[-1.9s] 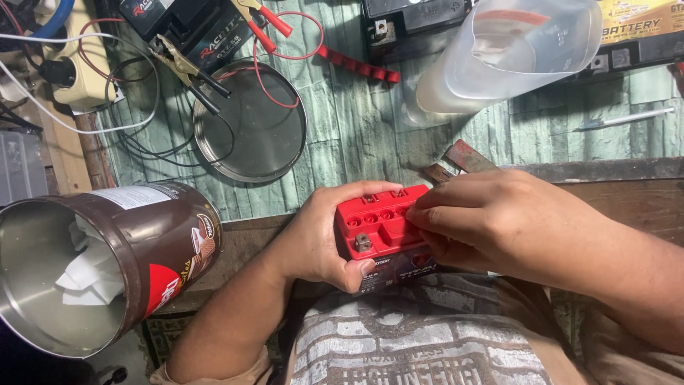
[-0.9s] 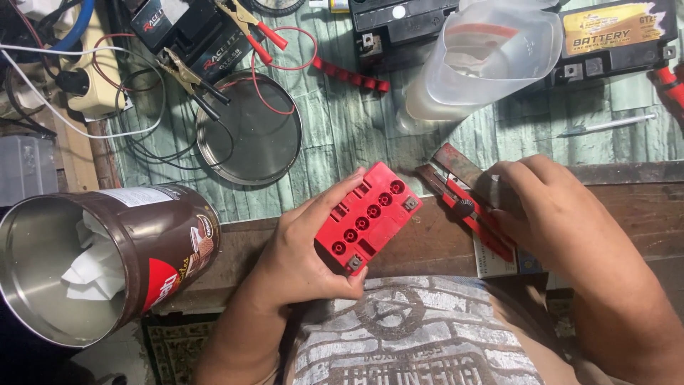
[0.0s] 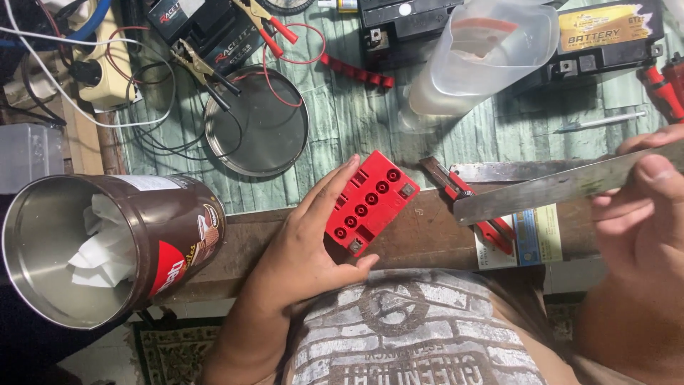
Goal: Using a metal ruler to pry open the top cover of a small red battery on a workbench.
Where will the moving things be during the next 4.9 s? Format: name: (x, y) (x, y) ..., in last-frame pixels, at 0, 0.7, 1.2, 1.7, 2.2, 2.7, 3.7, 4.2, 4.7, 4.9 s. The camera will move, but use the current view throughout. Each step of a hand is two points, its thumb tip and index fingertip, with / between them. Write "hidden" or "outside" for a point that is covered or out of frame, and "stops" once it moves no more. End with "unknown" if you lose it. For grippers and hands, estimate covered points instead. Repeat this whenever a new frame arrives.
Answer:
stained metal ruler: (582, 182) (522, 208) (526, 191) (534, 196) (540, 195) (539, 192) (396, 233) (396, 233) (401, 234) (402, 232)
left hand: (372, 261)/(356, 158) (392, 265)/(412, 266) (398, 289)/(413, 274) (388, 258)/(337, 172) (379, 245)/(345, 178) (377, 241)/(344, 175) (373, 238)/(346, 182) (373, 237)/(345, 180) (376, 240)/(348, 181) (377, 241)/(349, 181)
right hand: (641, 163)/(647, 145) (551, 196)/(530, 186) (437, 297)/(426, 227) (418, 246)/(439, 215) (414, 243)/(440, 211) (409, 239)/(441, 214) (405, 244)/(426, 253) (408, 241)/(441, 237) (415, 246)/(445, 241) (411, 247)/(434, 253)

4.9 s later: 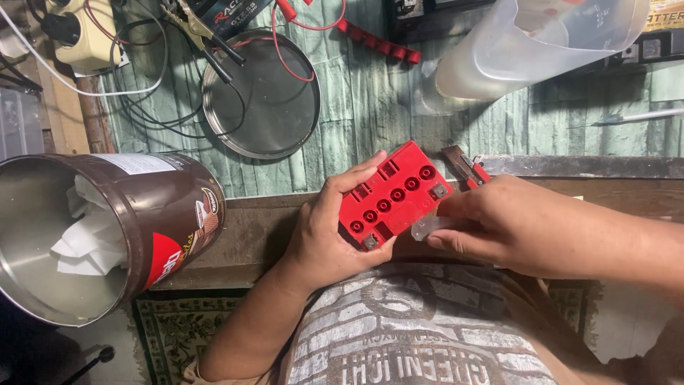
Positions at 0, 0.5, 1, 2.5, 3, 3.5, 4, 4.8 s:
small red battery: (393, 196) (396, 197) (394, 196) (395, 196) (408, 207) (420, 222) stops
stained metal ruler: (425, 227) (424, 226) (421, 227) (427, 227) (525, 297) (534, 310) (535, 314) (456, 212)
left hand: (398, 235)/(373, 170) (395, 232)/(374, 169) (394, 235)/(373, 173) (394, 232)/(373, 171) (430, 266)/(368, 166) (422, 270)/(387, 167) (434, 273)/(386, 170) (441, 275)/(390, 169)
right hand: (434, 244)/(457, 249) (425, 241)/(454, 252) (426, 240)/(464, 239) (429, 242)/(464, 247) (468, 230)/(475, 263) (468, 235)/(483, 262) (466, 231)/(462, 260) (454, 217)/(482, 258)

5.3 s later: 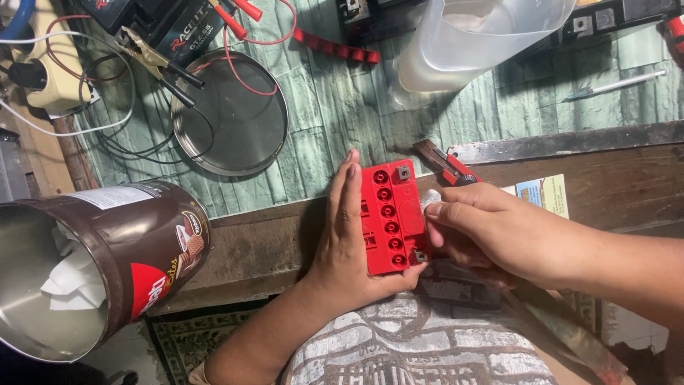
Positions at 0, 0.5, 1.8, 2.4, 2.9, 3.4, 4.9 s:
stained metal ruler: (524, 299) (527, 304) (515, 286) (431, 202) (431, 202) hidden hidden
left hand: (426, 266)/(354, 168) (424, 265)/(355, 167) (426, 266)/(358, 167) (423, 266)/(360, 167) (424, 261)/(363, 167) (421, 266)/(357, 163) (423, 274)/(351, 148)
right hand: (427, 203)/(440, 244) (430, 204)/(440, 240) (427, 209)/(458, 242) (431, 219)/(442, 231) (432, 222)/(446, 224) (440, 209)/(468, 224) (468, 208)/(462, 200)

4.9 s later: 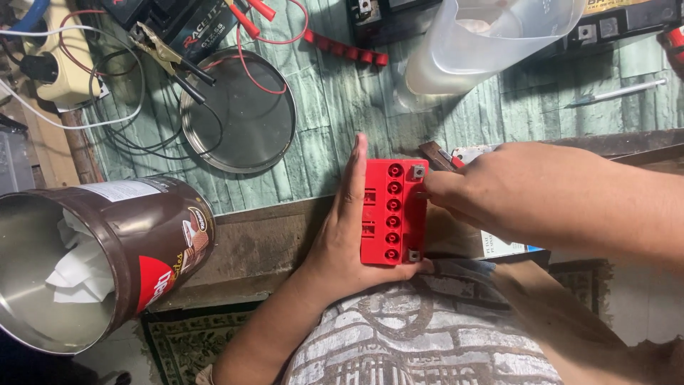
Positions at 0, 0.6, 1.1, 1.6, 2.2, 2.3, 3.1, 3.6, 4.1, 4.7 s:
small red battery: (393, 212) (393, 210) (397, 210) (395, 209) (383, 202) stops
stained metal ruler: hidden (436, 190) (484, 226) (478, 188) (605, 143) (600, 138) (609, 160) (603, 159) (599, 150) (598, 148)
left hand: (426, 274)/(359, 148) (422, 270)/(361, 152) (420, 265)/(361, 155) (429, 259)/(357, 188) (360, 248)/(358, 186) (361, 248)/(358, 187) (393, 235)/(354, 184) stops
right hand: (471, 210)/(465, 203) (459, 214)/(483, 199) (470, 222)/(463, 193) (491, 208)/(492, 174) (447, 214)/(470, 196) (446, 214)/(458, 192) (446, 236)/(463, 213) (458, 223)/(465, 217) (476, 208)/(454, 213) (468, 212)/(450, 210)

